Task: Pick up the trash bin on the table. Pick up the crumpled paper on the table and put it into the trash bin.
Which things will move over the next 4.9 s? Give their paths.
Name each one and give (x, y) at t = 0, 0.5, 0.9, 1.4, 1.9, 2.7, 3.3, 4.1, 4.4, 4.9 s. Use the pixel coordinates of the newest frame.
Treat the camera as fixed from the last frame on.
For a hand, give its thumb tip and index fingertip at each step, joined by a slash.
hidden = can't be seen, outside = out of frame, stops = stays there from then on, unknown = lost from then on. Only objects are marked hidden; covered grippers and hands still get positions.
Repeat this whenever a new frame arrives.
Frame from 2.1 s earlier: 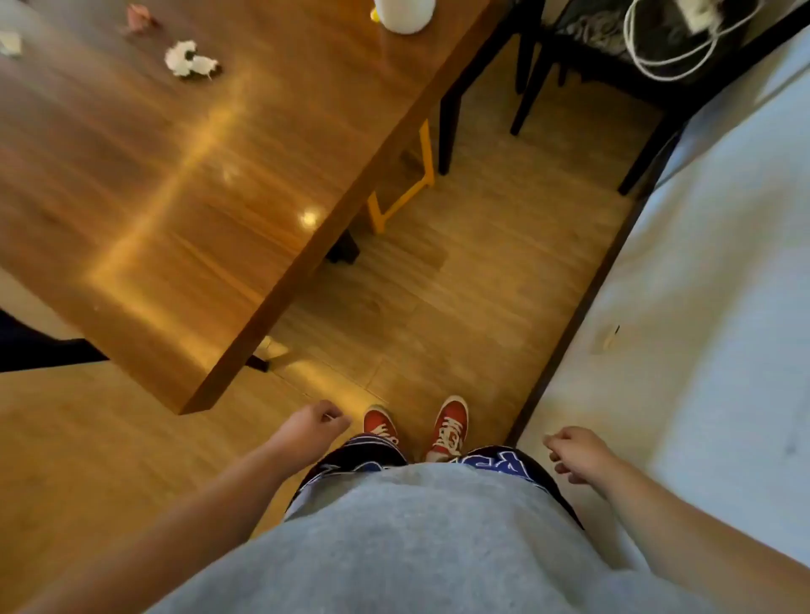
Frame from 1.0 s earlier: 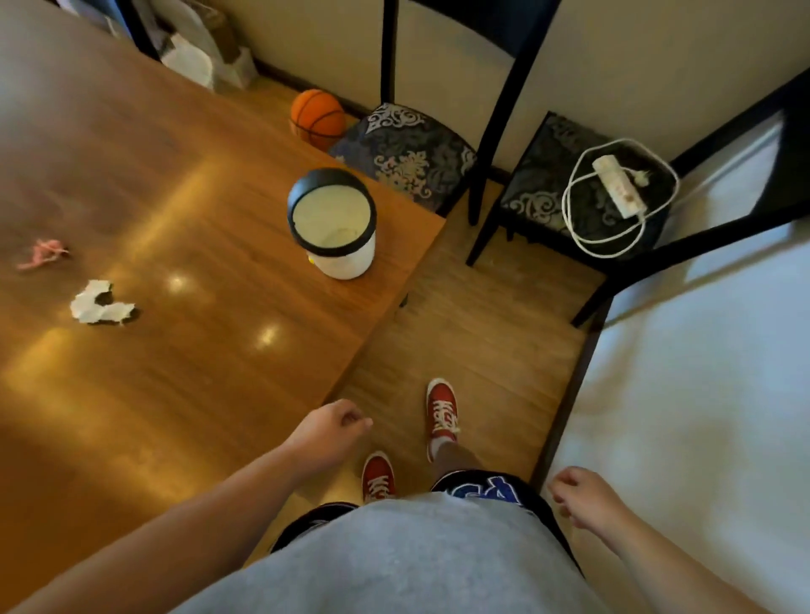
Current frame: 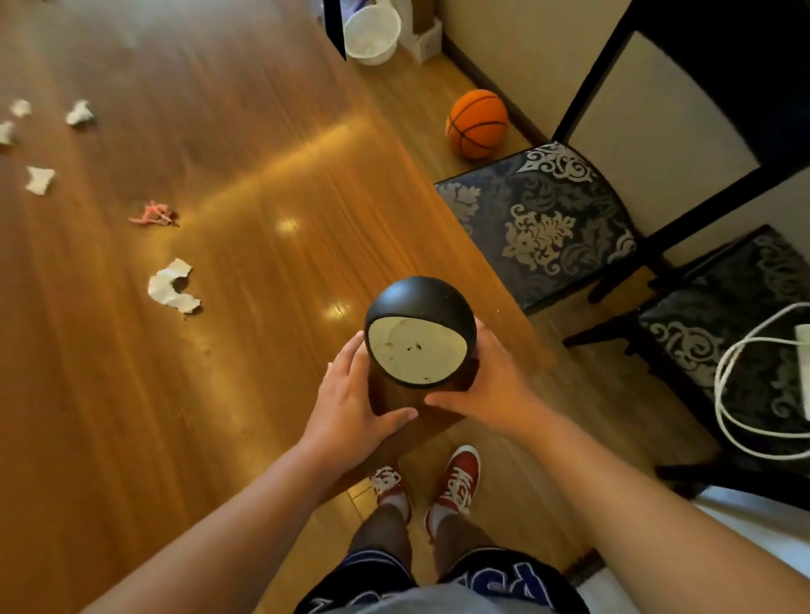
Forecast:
small white trash bin with black rim: (420, 333) (441, 341) (403, 406) (337, 437) (268, 375) (249, 352) (212, 382) (245, 373) (327, 345) (335, 321)
curved torn white paper: (171, 287) (171, 287) (171, 287) (171, 287) (171, 287) (174, 321) outside hidden hidden hidden
pink crumpled scrap: (156, 214) (156, 214) (156, 214) (156, 214) (156, 214) (156, 214) (156, 214) (156, 214) (156, 214) (174, 220)
left hand: (417, 407)/(373, 330) (422, 417)/(395, 334) (399, 499)/(377, 415) (308, 537)/(300, 478) (165, 399)/(168, 381) (156, 320)/(169, 311) outside (88, 348)/(102, 330) (137, 234)/(119, 216) (152, 222)/(162, 227)
right hand: (423, 398)/(450, 309) (407, 403)/(453, 309) (399, 498)/(414, 366) (332, 546)/(323, 403) (197, 448)/(250, 336) (152, 421)/(230, 316) (116, 471)/(163, 348) (129, 468)/(218, 330) (251, 412)/(306, 298) (263, 339)/(323, 244)

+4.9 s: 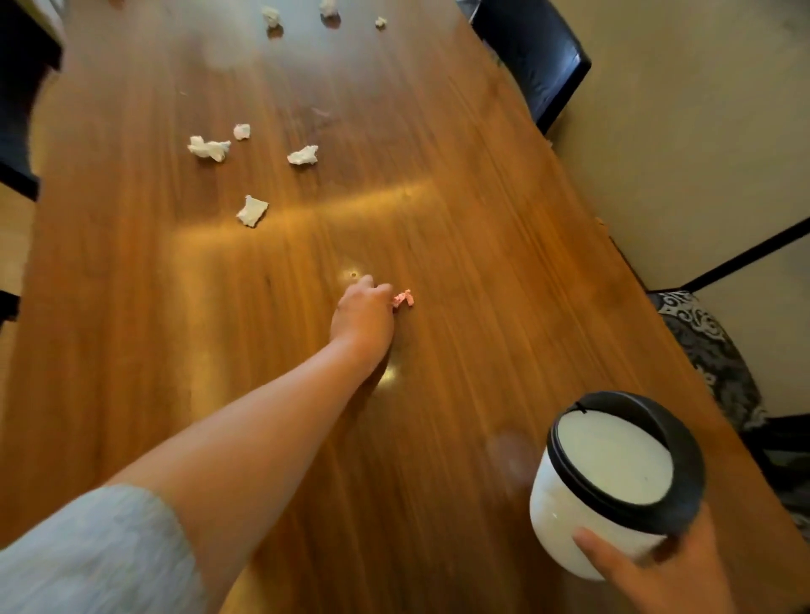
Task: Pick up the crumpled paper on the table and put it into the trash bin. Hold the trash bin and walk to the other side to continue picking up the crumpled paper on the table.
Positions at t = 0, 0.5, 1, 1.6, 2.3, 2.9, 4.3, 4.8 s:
small white trash bin with black rim: (615, 484) (556, 556) outside outside hidden outside outside outside
pink crumpled scrap: (402, 299) (320, 470) hidden hidden hidden hidden hidden hidden
left hand: (386, 297)/(388, 304) (314, 487)/(320, 487) unknown
right hand: (578, 505)/(650, 404) outside/(581, 488) outside outside unknown

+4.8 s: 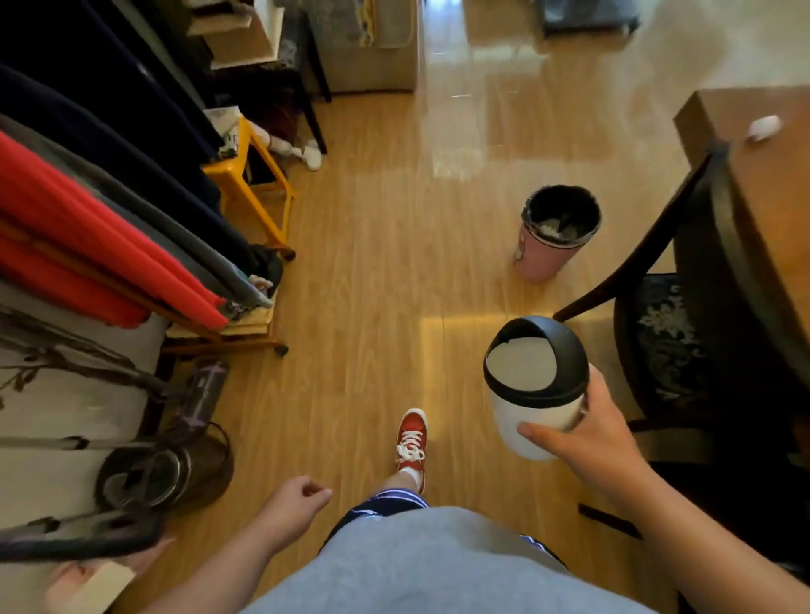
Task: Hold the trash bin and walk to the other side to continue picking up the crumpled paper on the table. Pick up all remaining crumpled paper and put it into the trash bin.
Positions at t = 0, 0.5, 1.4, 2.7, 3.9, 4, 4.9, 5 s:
small white trash bin with black rim: (535, 385) (681, 402) outside outside outside outside outside outside
left hand: (330, 495)/(323, 502) (479, 301)/(469, 306) (716, 157)/(720, 159) outside outside outside outside outside
right hand: (518, 434)/(560, 354) (625, 419)/(734, 396) outside outside outside outside outside outside

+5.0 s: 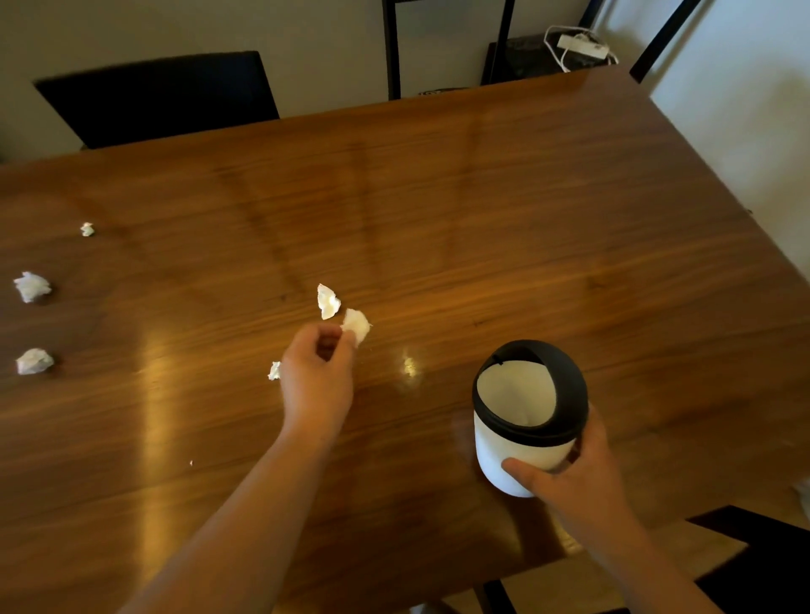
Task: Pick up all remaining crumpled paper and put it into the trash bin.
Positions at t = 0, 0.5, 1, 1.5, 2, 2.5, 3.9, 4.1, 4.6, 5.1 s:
small white trash bin with black rim: (529, 415) (493, 422) (498, 426) (495, 433) (496, 421) (528, 412) outside outside outside hidden
small crumpled white paper: (275, 371) (275, 371) (275, 371) (305, 374) hidden hidden hidden hidden hidden hidden
left hand: (349, 330)/(349, 329) (440, 379)/(449, 363) (291, 376)/(271, 350) (307, 374)/(306, 367) (464, 409)/(461, 359) (346, 315)/(331, 285) outside outside outside outside
right hand: (504, 473)/(556, 386) (470, 481)/(523, 389) (478, 496)/(524, 393) (469, 495)/(524, 399) (468, 478)/(523, 387) (505, 482)/(552, 382) outside outside outside unknown

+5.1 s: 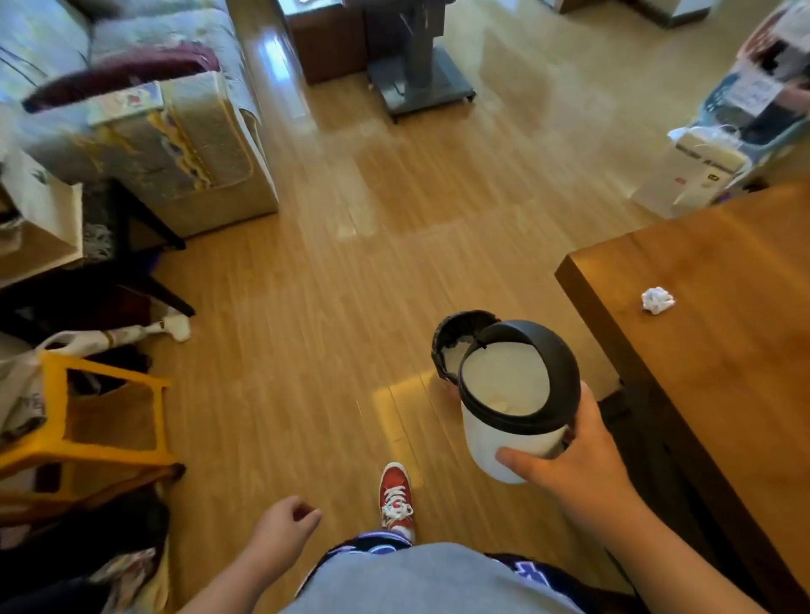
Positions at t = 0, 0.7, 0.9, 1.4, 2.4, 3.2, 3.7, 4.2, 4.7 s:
small white trash bin with black rim: (518, 399) (663, 273) (715, 268) (751, 335) (695, 252) (597, 190) (478, 80) (509, 96) (585, 82)
crumpled white paper ball: (657, 300) (657, 300) (657, 300) (657, 300) outside hidden hidden hidden hidden
left hand: (319, 515)/(311, 531) (515, 248)/(514, 251) (574, 237)/(570, 235) (632, 307)/(683, 310) outside (451, 210)/(444, 212) (339, 194)/(332, 197) (391, 109)/(384, 114) (488, 72)/(481, 77)
right hand: (492, 460)/(545, 373) (608, 290)/(696, 275) (655, 284)/(753, 271) (685, 315)/(805, 361) (632, 253)/(748, 262) (553, 208)/(632, 184) (456, 94)/(499, 74) (483, 105)/(527, 93) (560, 84)/(601, 84)

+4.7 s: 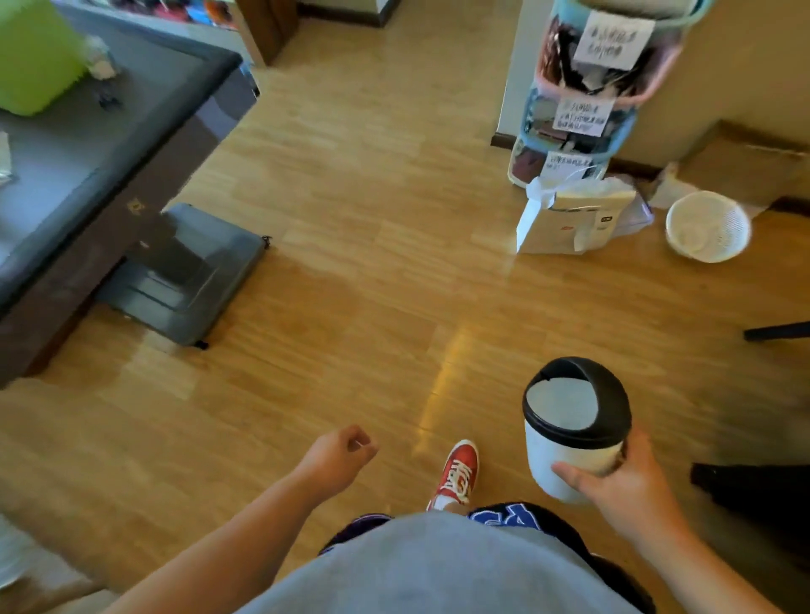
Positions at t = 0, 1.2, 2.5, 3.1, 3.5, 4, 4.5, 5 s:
small white trash bin with black rim: (576, 427) (798, 334) outside outside outside outside outside outside
left hand: (376, 445)/(367, 451) (663, 215)/(654, 211) outside outside outside outside outside outside
right hand: (549, 467)/(596, 409) (740, 320)/outside outside outside outside outside outside outside

